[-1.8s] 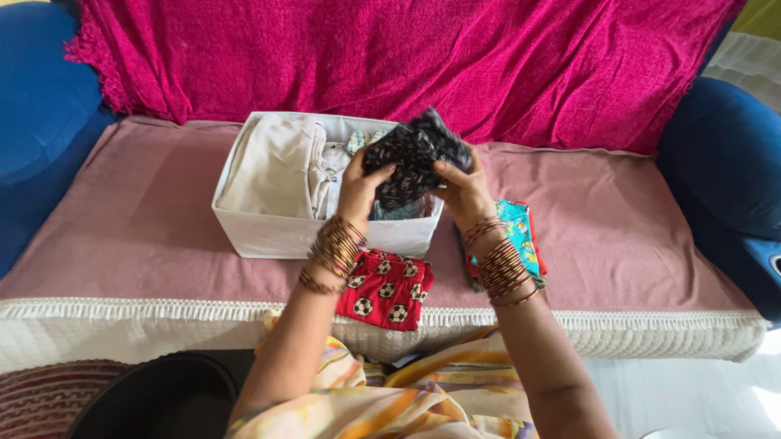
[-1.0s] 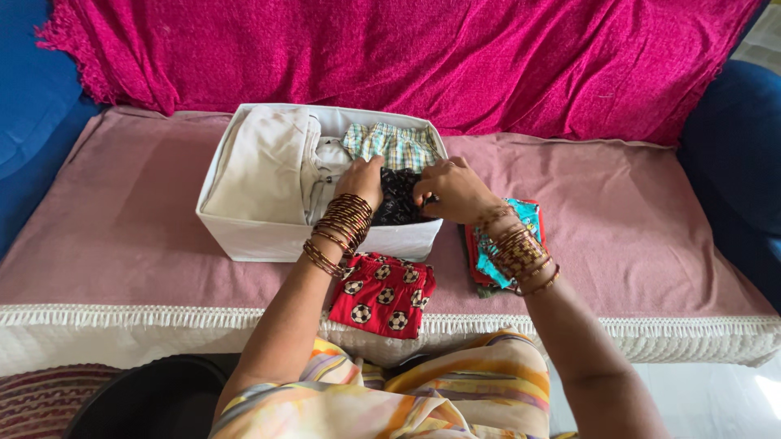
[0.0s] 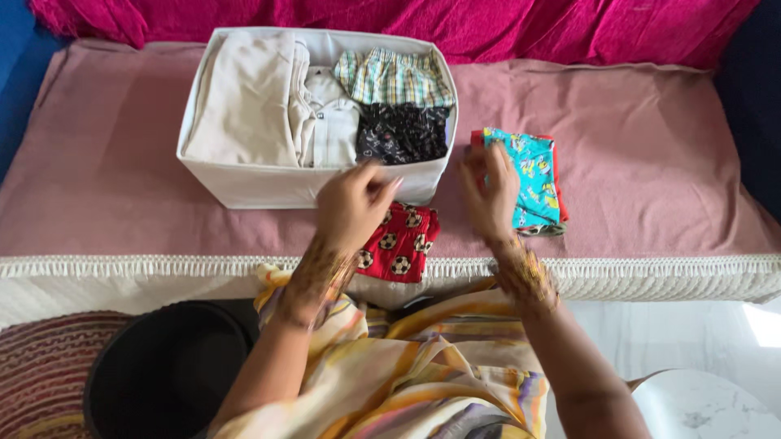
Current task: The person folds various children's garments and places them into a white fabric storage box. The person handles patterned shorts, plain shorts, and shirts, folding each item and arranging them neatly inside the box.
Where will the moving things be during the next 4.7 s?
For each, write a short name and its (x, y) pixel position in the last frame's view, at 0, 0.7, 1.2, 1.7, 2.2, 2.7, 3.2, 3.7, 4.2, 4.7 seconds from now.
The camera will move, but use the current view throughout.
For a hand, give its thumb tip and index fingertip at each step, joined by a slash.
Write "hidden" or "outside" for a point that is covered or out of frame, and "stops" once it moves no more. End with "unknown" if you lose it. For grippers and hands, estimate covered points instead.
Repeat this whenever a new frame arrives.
red soccer-ball print shorts: (397, 243) (394, 248) (409, 141) (393, 128) (402, 134) (401, 140) (400, 129) stops
left hand: (391, 190)/(379, 186) (382, 237)/(374, 230) (377, 120)/(367, 120) (366, 113)/(344, 88) (411, 156)/(404, 97) (398, 168)/(412, 114) (427, 164)/(410, 95) (437, 168)/(412, 97) (427, 154)/(406, 94) (437, 160)/(417, 89)
right hand: (465, 170)/(471, 163) (421, 241)/(438, 214) (446, 116)/(464, 82) (427, 111)/(440, 78) (424, 163)/(409, 102) (418, 168)/(413, 107) (444, 161)/(425, 103) (462, 131)/(471, 92) (522, 157)/(536, 141) (548, 175)/(554, 164)

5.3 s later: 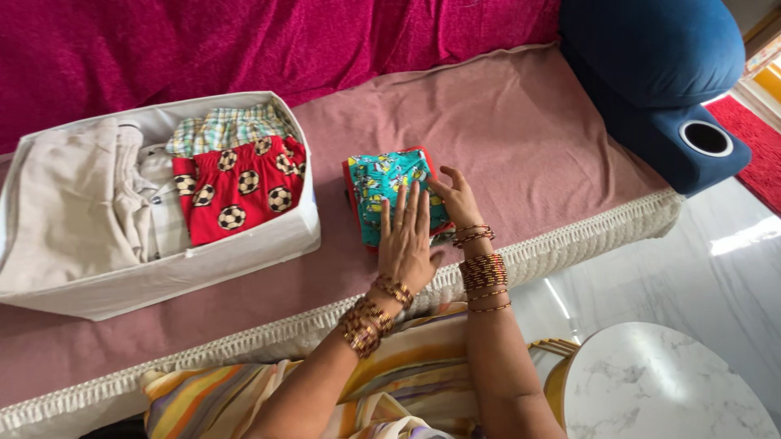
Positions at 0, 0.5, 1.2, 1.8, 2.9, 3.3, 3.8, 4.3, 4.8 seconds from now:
teal cartoon print shorts: (390, 191) (390, 189) (409, 205) (365, 236) (269, 391) (260, 393) (250, 392) (192, 406) (6, 268)
left hand: (440, 251)/(421, 189) (426, 212)/(421, 174) (436, 263)/(449, 216) (331, 265)/(356, 242) (291, 356)/(292, 340) (279, 374)/(281, 358) (276, 364)/(276, 346) (256, 337)/(255, 310) (188, 175)/(194, 164)
right hand: (430, 181)/(439, 166) (450, 167)/(439, 165) (449, 181)/(418, 191) (435, 188)/(384, 182) (342, 323)/(339, 309) (330, 332)/(328, 318) (333, 329)/(331, 314) (336, 302)/(333, 283) (273, 160)/(274, 143)

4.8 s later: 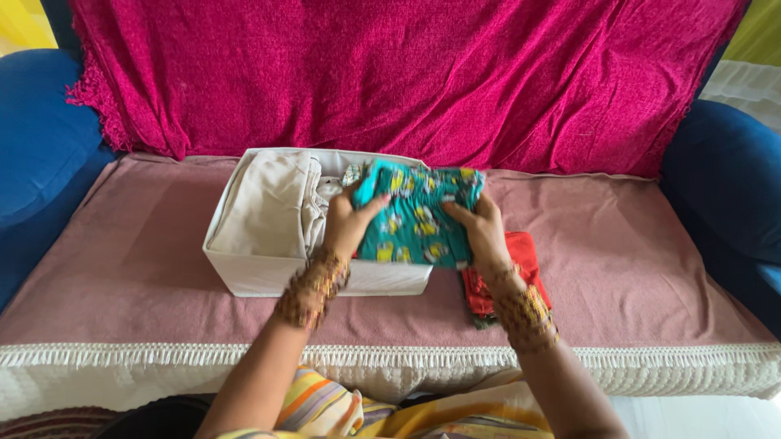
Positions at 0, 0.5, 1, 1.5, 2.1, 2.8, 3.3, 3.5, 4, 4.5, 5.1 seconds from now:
teal cartoon print shorts: (415, 215) (397, 172) (387, 176) (382, 183) stops
left hand: (386, 199)/(384, 192) (371, 153)/(367, 150) (363, 166)/(351, 161) (379, 183)/(370, 151) (380, 206)/(378, 179) (403, 255)/(410, 216) (410, 274)/(417, 230) (412, 271)/(418, 229) (422, 297)/(417, 284) (484, 412)/(480, 400) (539, 395)/(532, 392)
right hand: (447, 205)/(448, 192) (420, 165)/(426, 152) (411, 178)/(422, 150) (399, 167)/(396, 145) (392, 207)/(386, 202) (379, 181)/(375, 159) (373, 206)/(367, 190) (377, 210)/(368, 204) (410, 258)/(417, 220) (408, 371)/(416, 327) (521, 271)/(531, 255)

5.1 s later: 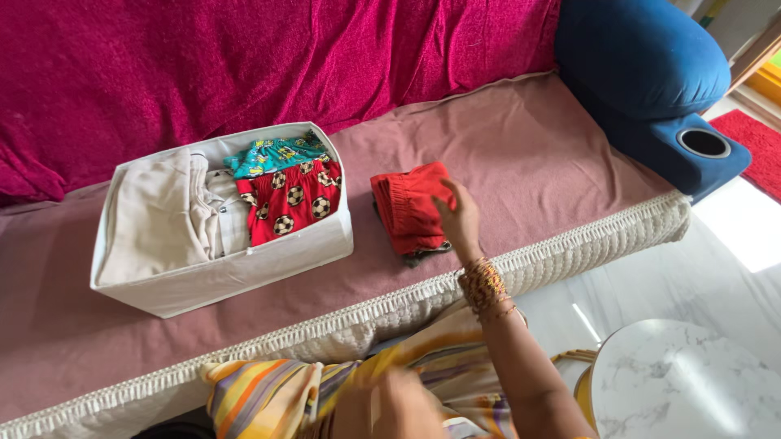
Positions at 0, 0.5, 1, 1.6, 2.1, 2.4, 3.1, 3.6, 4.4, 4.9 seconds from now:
plain red shorts: (412, 206) (419, 204) (423, 203) (420, 189) (423, 198) (421, 228) (402, 253) (369, 307) stops
left hand: (431, 322)/(426, 320) (391, 225)/(375, 215) (405, 214)/(396, 219) (401, 183)/(402, 182) (406, 199)/(385, 174) (406, 223)/(436, 188) (348, 271)/(352, 225) (340, 313)/(337, 287) (336, 303)/(335, 292) (343, 310)/(344, 298)
right hand: (434, 201)/(441, 181) (453, 191)/(457, 183) (458, 187)/(462, 189) (455, 190)/(454, 174) (468, 169)/(449, 182) (441, 229)/(447, 160) (431, 246)/(435, 213) (392, 288)/(390, 260) (380, 291)/(375, 273) (386, 285)/(381, 268)

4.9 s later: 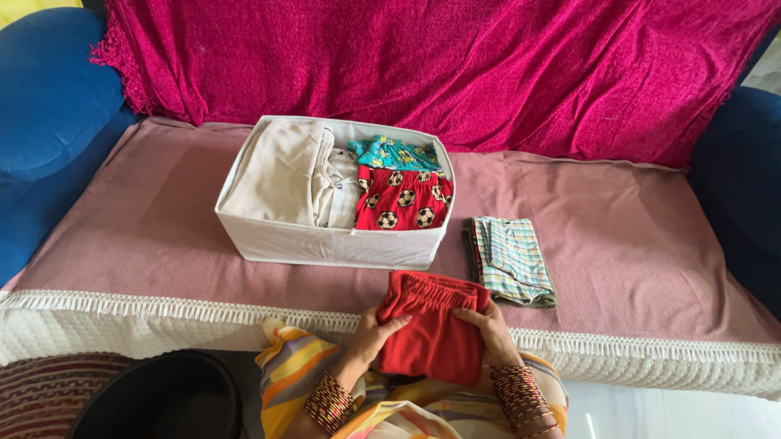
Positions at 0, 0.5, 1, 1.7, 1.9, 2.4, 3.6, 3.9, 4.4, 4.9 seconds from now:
plain red shorts: (433, 327) (445, 313) (422, 230) (378, 132) (374, 144) (366, 148) (375, 165) (374, 163) (363, 150) (363, 150)
left hand: (409, 317)/(411, 306) (413, 326)/(405, 286) (388, 235)/(379, 210) (346, 122)/(348, 110) (340, 135)/(340, 127) (333, 142)/(321, 124) (375, 154)/(365, 140) (375, 152)/(363, 134) (363, 179)/(358, 149) (363, 181)/(360, 150)
right hand: (457, 310)/(455, 292) (473, 301)/(479, 276) (449, 207)/(455, 187) (400, 108)/(410, 97) (389, 127)/(397, 118) (379, 132)/(395, 117) (384, 152)/(382, 145) (382, 147)/(381, 138) (379, 184)/(370, 149) (373, 183)/(372, 149)

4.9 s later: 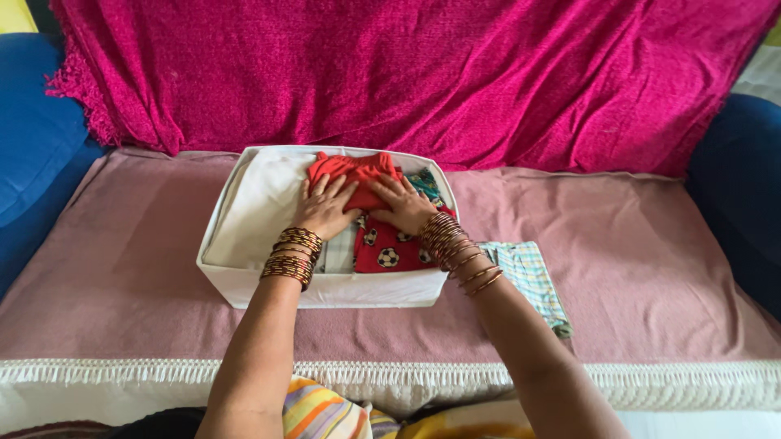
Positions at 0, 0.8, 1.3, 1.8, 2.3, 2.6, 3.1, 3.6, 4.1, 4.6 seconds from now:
black patterned shorts: hidden hidden hidden hidden hidden hidden hidden (412, 231) (430, 260) (420, 215)
red soccer-ball print shorts: (397, 244) (397, 244) (397, 244) (397, 244) (397, 244) (397, 244) (440, 242) (439, 214) (446, 228) (447, 201)
green plaid shorts: (525, 283) (525, 283) (525, 283) (531, 272) (543, 281) (538, 289) stops
left hand: (360, 214)/(353, 180) (494, 289)/(497, 252) (543, 336)/(537, 284) (548, 311)/(539, 272) (578, 313)/(565, 285) (546, 293)/(546, 272) (406, 268)/(422, 236) (400, 223)/(399, 211) (413, 264)/(411, 231) (407, 220)/(398, 225)
right hand: (372, 216)/(368, 180) (583, 267)/(579, 258) (546, 289)/(555, 292) (569, 280)/(560, 280) (582, 267)/(538, 267) (587, 271)/(540, 266) (585, 268)/(540, 263) stops

